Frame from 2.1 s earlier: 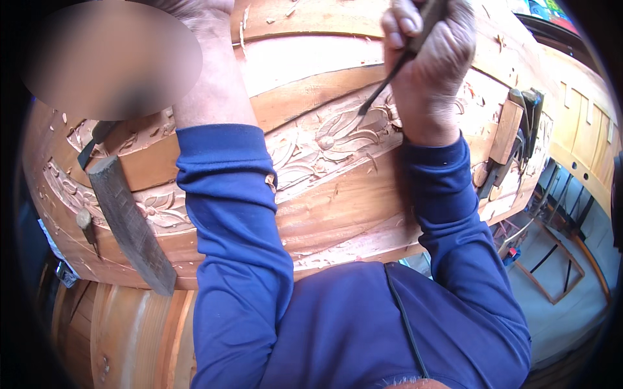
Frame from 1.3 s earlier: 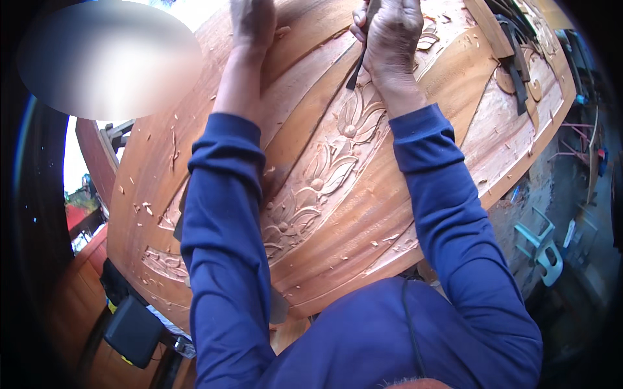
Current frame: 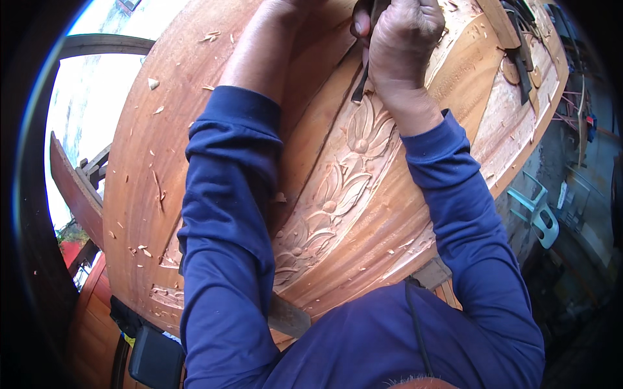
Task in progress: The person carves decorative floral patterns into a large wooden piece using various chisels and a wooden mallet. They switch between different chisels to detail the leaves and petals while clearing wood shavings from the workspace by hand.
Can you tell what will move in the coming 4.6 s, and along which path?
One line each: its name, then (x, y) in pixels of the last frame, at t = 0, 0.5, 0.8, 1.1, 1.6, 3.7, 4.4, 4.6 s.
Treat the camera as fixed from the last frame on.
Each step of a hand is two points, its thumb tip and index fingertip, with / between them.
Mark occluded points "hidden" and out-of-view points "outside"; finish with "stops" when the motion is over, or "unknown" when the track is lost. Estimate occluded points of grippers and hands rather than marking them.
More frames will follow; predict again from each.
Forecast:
wooden-handled bent carving chisel: (373, 41) (377, 48) (358, 57) (372, 51) (375, 54) (351, 59) (380, 30) (374, 36)

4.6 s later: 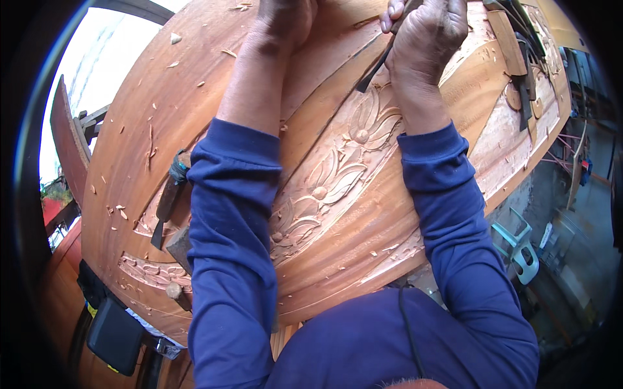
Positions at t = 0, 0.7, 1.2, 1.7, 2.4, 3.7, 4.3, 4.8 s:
wooden-handled bent carving chisel: (393, 37) (368, 54) (348, 68) (349, 61) (358, 64) (329, 81) (397, 80) (414, 80)
right hand: outside outside outside outside outside outside (465, 39)/(416, 31) (499, 4)/outside

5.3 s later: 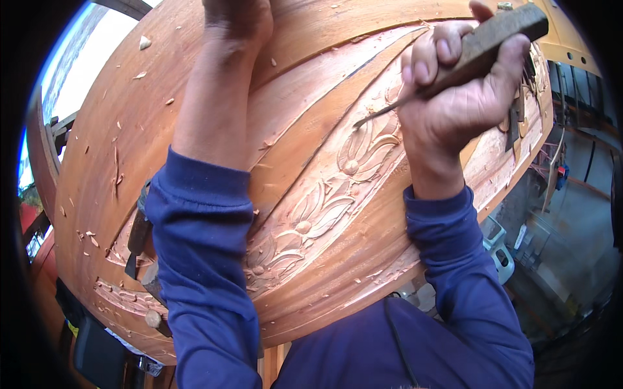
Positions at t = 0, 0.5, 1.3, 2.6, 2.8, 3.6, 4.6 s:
wooden-handled bent carving chisel: (438, 83) (409, 24) (450, 17) (357, 49) (354, 50) (362, 35) (399, 20)
right hand: (546, 61)/(479, 3) outside outside outside outside outside outside

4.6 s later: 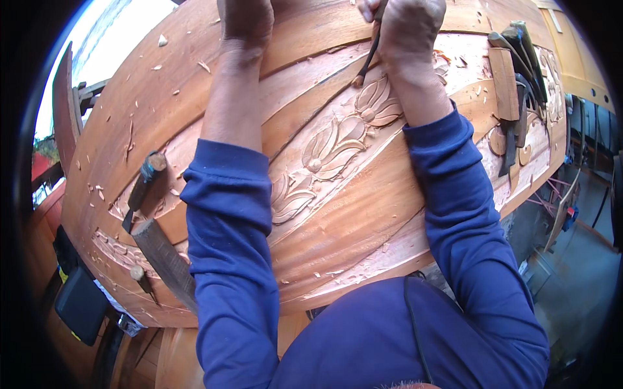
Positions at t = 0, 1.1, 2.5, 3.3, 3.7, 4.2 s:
wooden-handled bent carving chisel: (377, 31) (371, 34) (343, 51) (374, 35) (371, 41) (362, 43)

